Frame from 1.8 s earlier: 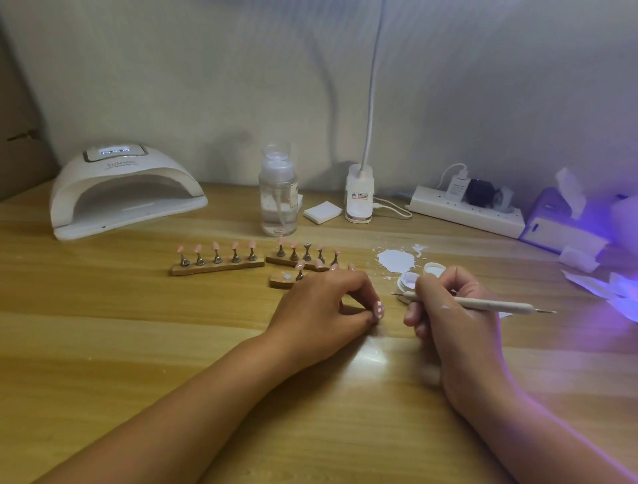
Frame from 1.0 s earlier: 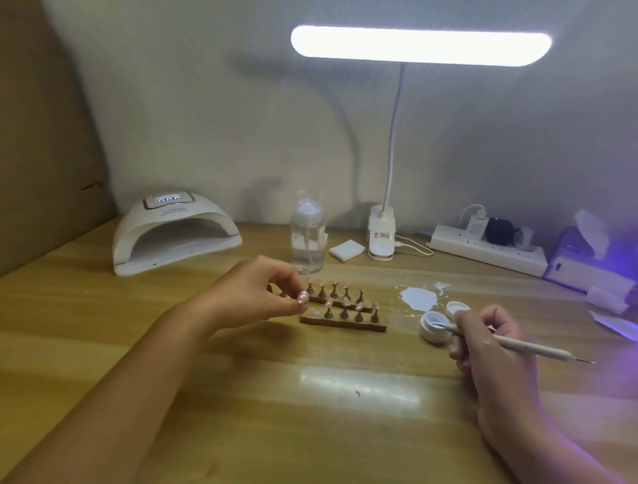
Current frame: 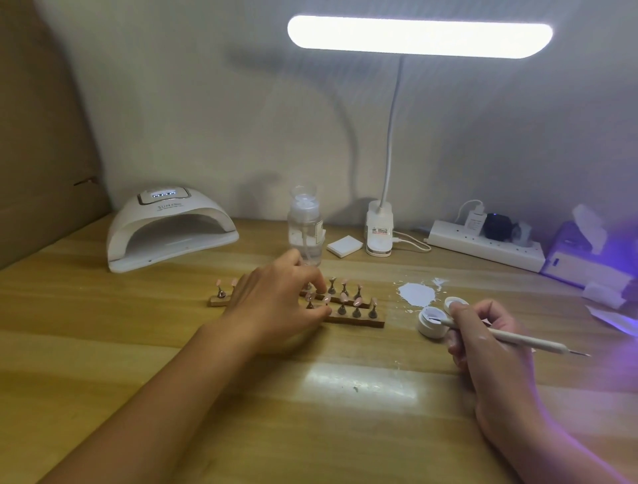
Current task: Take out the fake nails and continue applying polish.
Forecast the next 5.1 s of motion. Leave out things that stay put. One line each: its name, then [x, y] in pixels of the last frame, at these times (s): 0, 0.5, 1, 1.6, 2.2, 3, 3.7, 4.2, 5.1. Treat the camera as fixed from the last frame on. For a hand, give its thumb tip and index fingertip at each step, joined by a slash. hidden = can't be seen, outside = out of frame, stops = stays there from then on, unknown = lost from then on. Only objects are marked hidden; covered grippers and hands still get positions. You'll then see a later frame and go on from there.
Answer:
white double-ended dotting tool: [508, 337] [508, 338] [512, 334] [503, 322] [504, 323] [489, 322] [483, 336] [476, 335] [475, 335]
pink fake nail on metal stand: [327, 302] [327, 304] [338, 307] [404, 349] [398, 341] [403, 334] [401, 338] stops
left hand: [335, 306]/[326, 288] [330, 302]/[327, 299] [340, 309]/[338, 305] [408, 358]/[413, 349] [409, 351]/[403, 344] [410, 342]/[412, 337] [401, 344]/[405, 341] stops
right hand: [451, 300]/[470, 327] [454, 298]/[470, 327] [459, 287]/[469, 315] [460, 290]/[470, 304] [460, 288]/[470, 304] [446, 290]/[457, 311] [424, 325]/[438, 336] [415, 323]/[437, 333] [418, 325]/[437, 334]

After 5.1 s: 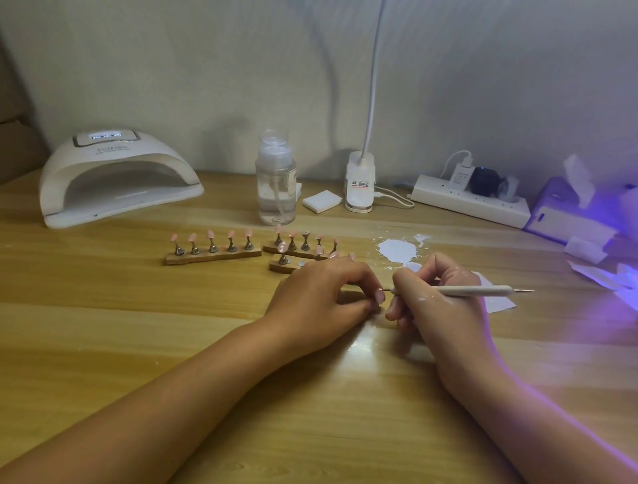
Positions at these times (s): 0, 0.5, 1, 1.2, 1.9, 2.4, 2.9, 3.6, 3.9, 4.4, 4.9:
white double-ended dotting tool: [459, 290] [493, 256] [467, 260] [468, 260] [483, 273] [460, 288] [460, 288] [472, 286] [462, 286] stops
right hand: [397, 281]/[417, 290] [460, 227]/[444, 255] [429, 242]/[443, 267] [428, 243]/[442, 266] [426, 236]/[432, 259] [395, 280]/[412, 289] [394, 279]/[411, 288] [403, 275]/[423, 291] [396, 283]/[418, 295] [392, 284]/[410, 293] [394, 283]/[410, 293]

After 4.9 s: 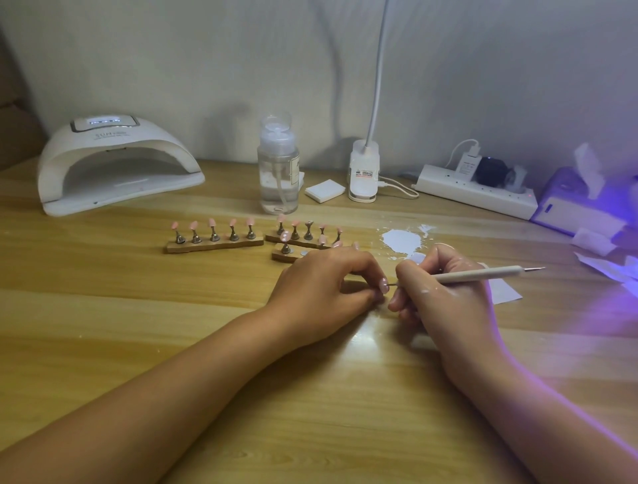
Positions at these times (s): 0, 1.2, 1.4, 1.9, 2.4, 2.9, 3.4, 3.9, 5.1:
right hand: [399, 273]/[416, 283] [404, 269]/[424, 285] [409, 273]/[432, 293] [399, 279]/[414, 290] [397, 276]/[419, 290] [401, 278]/[416, 291] [407, 274]/[424, 285] [400, 273]/[421, 283] [401, 278]/[418, 292]

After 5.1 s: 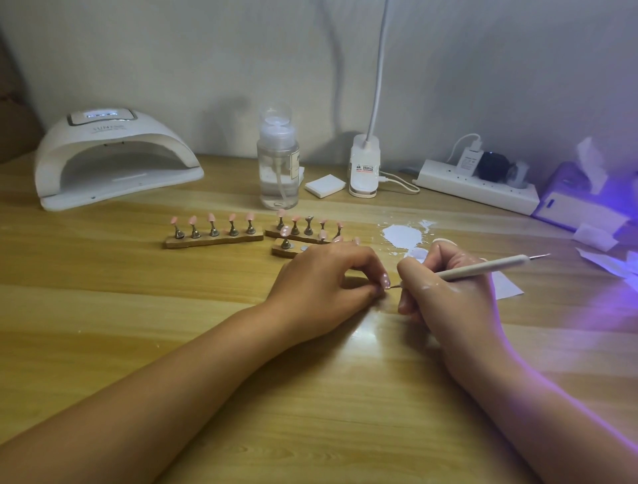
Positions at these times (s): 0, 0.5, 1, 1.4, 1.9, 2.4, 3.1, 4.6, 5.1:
white double-ended dotting tool: [469, 270] [473, 270] [470, 270] [471, 270] [488, 271] [514, 276] [497, 275] [494, 275] [524, 265]
pink fake nail on metal stand: [385, 282] [385, 283] [385, 282] [385, 283] [384, 282] [379, 262] [306, 232] hidden hidden
pink fake nail on metal stand: [322, 237] [322, 237] [322, 237] [322, 237] [322, 237] [322, 237] [322, 237] [323, 240] [345, 228]
left hand: [382, 285]/[390, 283] [382, 284]/[389, 281] [382, 285]/[389, 282] [382, 286]/[389, 282] [382, 285]/[388, 282] [379, 268]/[382, 266] [316, 230]/[308, 229] [320, 241]/[321, 233] [345, 228]/[343, 220]
right hand: [403, 273]/[419, 286] [405, 273]/[423, 287] [403, 273]/[418, 286] [405, 273]/[423, 287] [416, 258]/[437, 277] [439, 241]/[460, 272] [423, 247]/[440, 277] [420, 249]/[437, 277] [455, 208]/[456, 233]

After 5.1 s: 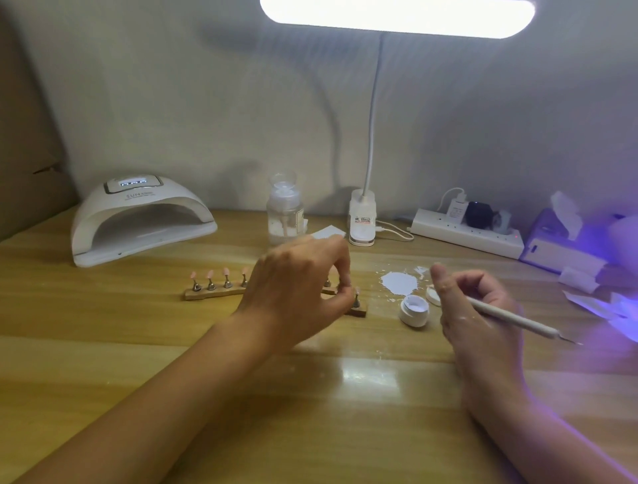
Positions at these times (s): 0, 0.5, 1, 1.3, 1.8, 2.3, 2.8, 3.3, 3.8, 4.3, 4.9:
white double-ended dotting tool: [501, 314] [469, 294] [463, 295] [475, 292] [489, 309] [460, 320] stops
pink fake nail on metal stand: [345, 285] [397, 342] [390, 338] [390, 333] stops
left hand: [345, 282]/[343, 275] [404, 343]/[394, 337] [393, 340]/[399, 338] [392, 337]/[392, 333] [389, 343]/[393, 338] [389, 335]/[391, 333] [388, 334]/[390, 333] [388, 333]/[390, 330] [388, 334]/[391, 332] stops
right hand: [439, 264]/[442, 285] [434, 272]/[445, 299] [427, 275]/[444, 301] [445, 266]/[451, 293] [444, 267]/[448, 280] [405, 314]/[421, 327] [400, 314]/[421, 326] [401, 315]/[417, 328] stops

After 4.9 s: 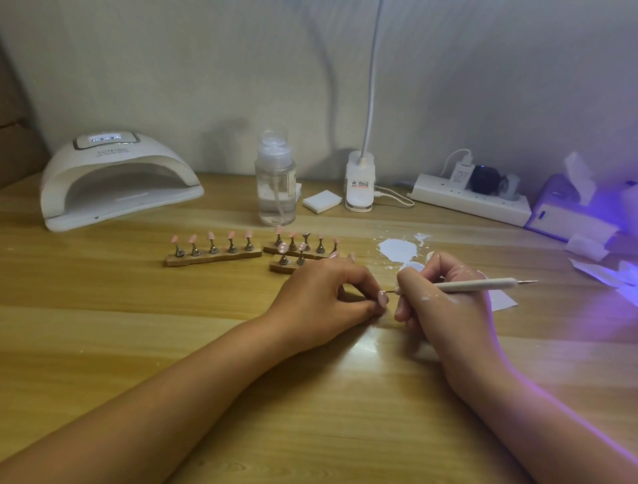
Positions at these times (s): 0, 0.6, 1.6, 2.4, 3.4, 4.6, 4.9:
white double-ended dotting tool: [462, 285] [485, 288] [472, 259] [460, 291] [457, 291] [457, 292] [480, 291]
right hand: [401, 283]/[416, 293] [418, 267]/[439, 286] [425, 242]/[438, 268] [398, 283]/[424, 295] [396, 282]/[418, 293] [396, 284]/[417, 294] [415, 262]/[435, 279]

